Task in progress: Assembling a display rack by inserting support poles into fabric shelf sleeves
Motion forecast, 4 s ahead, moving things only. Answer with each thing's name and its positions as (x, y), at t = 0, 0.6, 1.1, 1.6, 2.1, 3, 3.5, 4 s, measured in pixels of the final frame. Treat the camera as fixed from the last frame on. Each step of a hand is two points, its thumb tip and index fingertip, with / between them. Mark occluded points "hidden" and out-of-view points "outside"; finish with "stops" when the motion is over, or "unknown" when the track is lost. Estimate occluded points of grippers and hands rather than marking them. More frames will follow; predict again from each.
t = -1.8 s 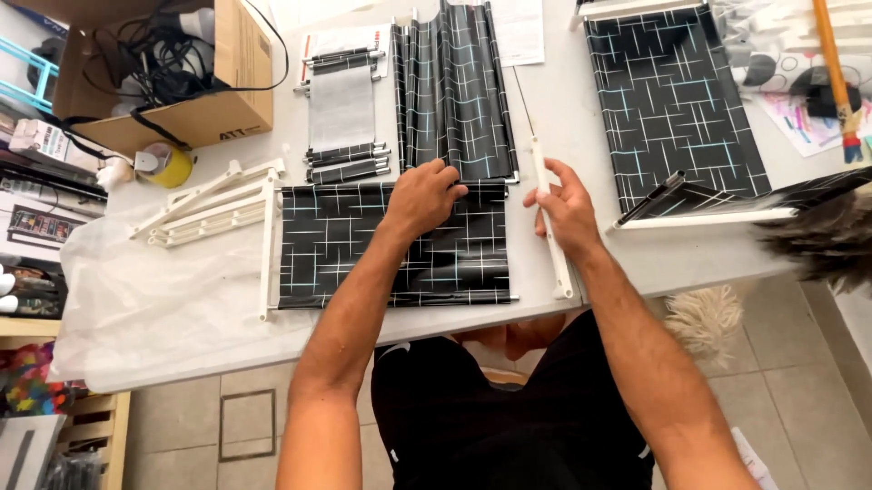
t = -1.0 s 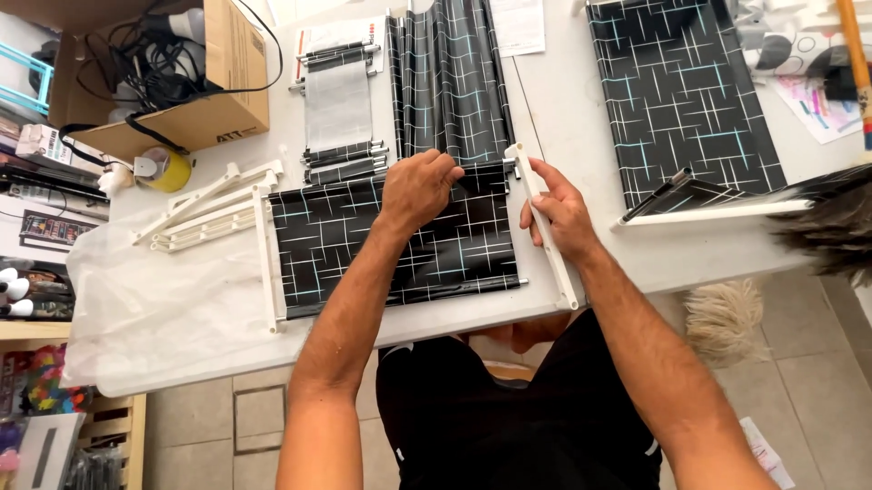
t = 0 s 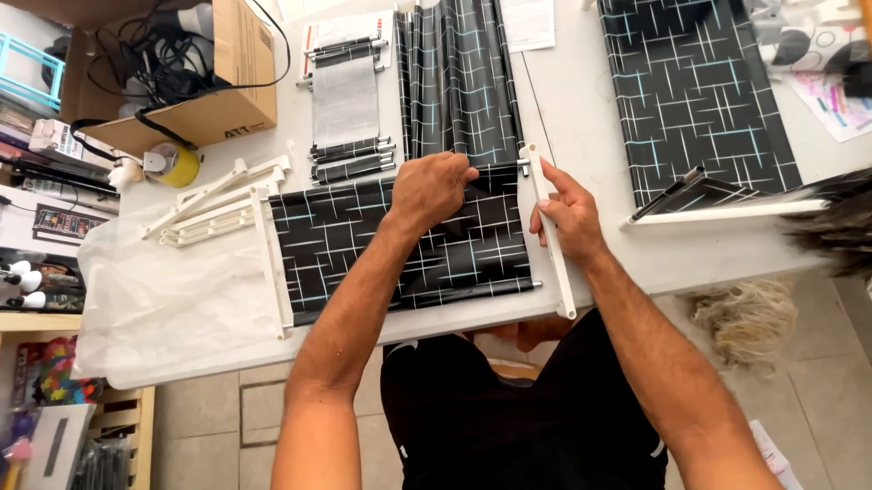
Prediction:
left hand: (477, 164)/(456, 182) (474, 171)/(455, 187) (489, 176)/(484, 173) (539, 282)/(533, 285) (535, 284)/(526, 289) (525, 288)/(528, 289) (527, 281)/(529, 299) (534, 276)/(528, 295)
right hand: (545, 202)/(538, 157) (541, 208)/(536, 160) (534, 201)/(534, 153) (535, 204)/(550, 177) (541, 274)/(556, 252) (547, 261)/(571, 251) (554, 253)/(573, 251) (553, 250)/(576, 249)

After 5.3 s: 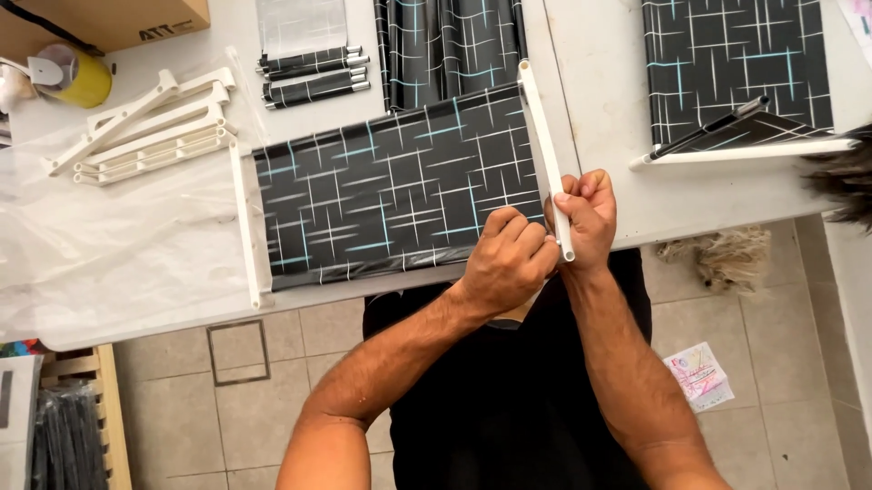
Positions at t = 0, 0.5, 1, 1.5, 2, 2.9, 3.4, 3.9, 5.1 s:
black patterned fabric shelf panel: (401, 189) (391, 180) (389, 175) (320, 82) (410, 59) (411, 127) (448, 197) (441, 198) (437, 279)
white plastic side bar: (546, 161) (539, 161) (536, 153) (514, 179) (503, 197) (618, 80) (651, 124) (625, 125) (656, 236)
left hand: (547, 234)/(538, 251) (532, 234)/(529, 246) (447, 254)/(453, 254) (346, 202)/(344, 184) (368, 187)/(362, 184) (276, 280)/(289, 239) (253, 279)/(283, 276) (257, 265)/(283, 231) (146, 285)/(232, 265)
right hand: (558, 194)/(589, 194) (545, 193)/(574, 194) (539, 198)/(557, 160) (554, 206)/(585, 149) (592, 173)/(638, 142) (595, 161)/(582, 165) (621, 199)/(638, 201) (614, 187)/(589, 167) (722, 113)/(626, 92)

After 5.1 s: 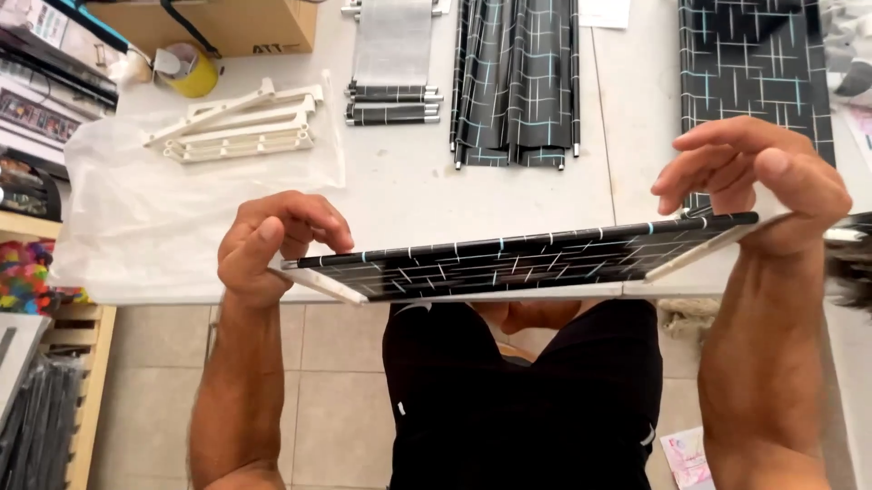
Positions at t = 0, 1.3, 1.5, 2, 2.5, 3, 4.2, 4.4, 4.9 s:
black patterned fabric shelf panel: (511, 265) (463, 243) (516, 193) (783, 146) (755, 83) (765, 135) (789, 137) (771, 133) (771, 133)
white plastic side bar: (708, 248) (683, 209) (769, 151) outside outside outside hidden hidden hidden
left hand: (280, 222)/(336, 226) (292, 235)/(333, 211) (342, 247)/(365, 246) (548, 268)/(540, 255) (508, 268)/(508, 257) (505, 265)/(508, 257) (647, 177)/(637, 148) (651, 113)/(638, 94) outside
right hand: (763, 168)/(683, 146) (677, 266)/(636, 253) (731, 298)/(736, 235) (601, 272)/(615, 234) (686, 163)/(677, 164) (697, 177)/(679, 188) (576, 238)/(582, 240) (587, 237)/(588, 242) (601, 234)/(599, 241)

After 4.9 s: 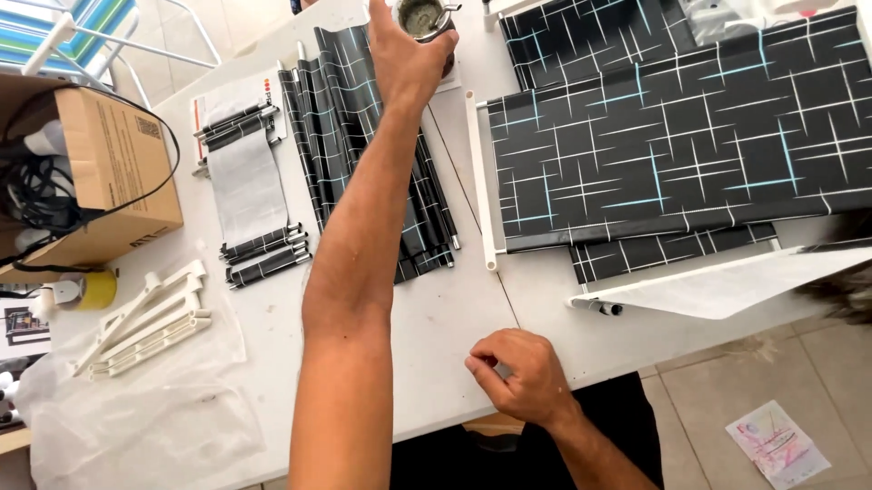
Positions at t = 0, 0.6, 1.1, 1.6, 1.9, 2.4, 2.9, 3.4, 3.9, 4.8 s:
brown mate cup with metal straw: (425, 27) (376, 68) (373, 466) outside outside outside outside (331, 404) (220, 328) (240, 306)
left hand: (452, 35)/outside (409, 100)/(310, 19) outside/(257, 463) outside outside outside outside (344, 456)/(246, 392) (234, 349)/(150, 322) (161, 392)/(141, 389)
right hand: (469, 358)/(473, 362) (469, 355)/(472, 362) (468, 356)/(468, 348) (456, 354)/(461, 349) (458, 352)/(463, 348) (457, 354)/(462, 351) (449, 363)/(453, 358) (454, 352)/(461, 346) (457, 349)/(462, 343) (459, 347)/(464, 339)

